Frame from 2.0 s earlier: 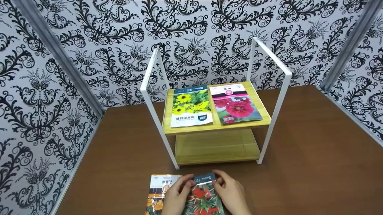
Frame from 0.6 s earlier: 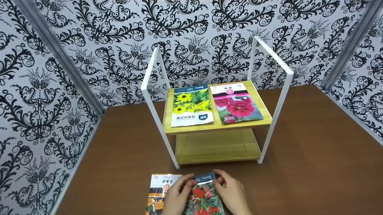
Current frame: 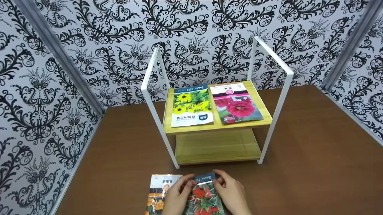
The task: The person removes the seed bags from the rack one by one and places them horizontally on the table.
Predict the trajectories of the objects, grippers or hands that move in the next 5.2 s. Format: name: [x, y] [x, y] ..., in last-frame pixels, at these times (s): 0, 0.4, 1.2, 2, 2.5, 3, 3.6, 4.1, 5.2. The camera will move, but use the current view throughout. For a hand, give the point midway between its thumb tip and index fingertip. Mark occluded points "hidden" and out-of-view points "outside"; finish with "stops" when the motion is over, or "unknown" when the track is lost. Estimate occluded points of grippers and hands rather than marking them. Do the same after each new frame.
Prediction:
seed bag with red flowers: [204, 201] [204, 201] [206, 200] [216, 198] [203, 201] [201, 201] [206, 207] stops
left hand: [195, 179] [195, 179] [193, 178] [188, 175] [190, 177] [182, 175] [182, 171] [202, 151] [222, 125]
right hand: [214, 176] [213, 176] [216, 174] [229, 171] [221, 175] [221, 175] [241, 164] [258, 140] [258, 125]

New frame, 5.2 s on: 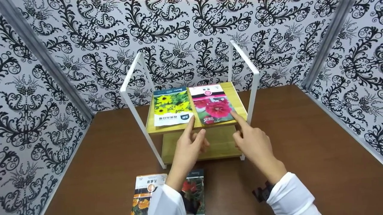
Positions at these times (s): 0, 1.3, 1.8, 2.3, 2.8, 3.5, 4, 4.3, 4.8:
seed bag with pink flower: [212, 105] [213, 119] [223, 135] [221, 157] [225, 172] [227, 183] [223, 183] stops
left hand: [201, 124] [197, 123] [203, 135] [202, 159] [203, 174] [205, 180] [202, 179] [202, 179] [205, 180]
right hand: [236, 122] [237, 135] [249, 158] [250, 171] [251, 170] [242, 169] [237, 168] stops

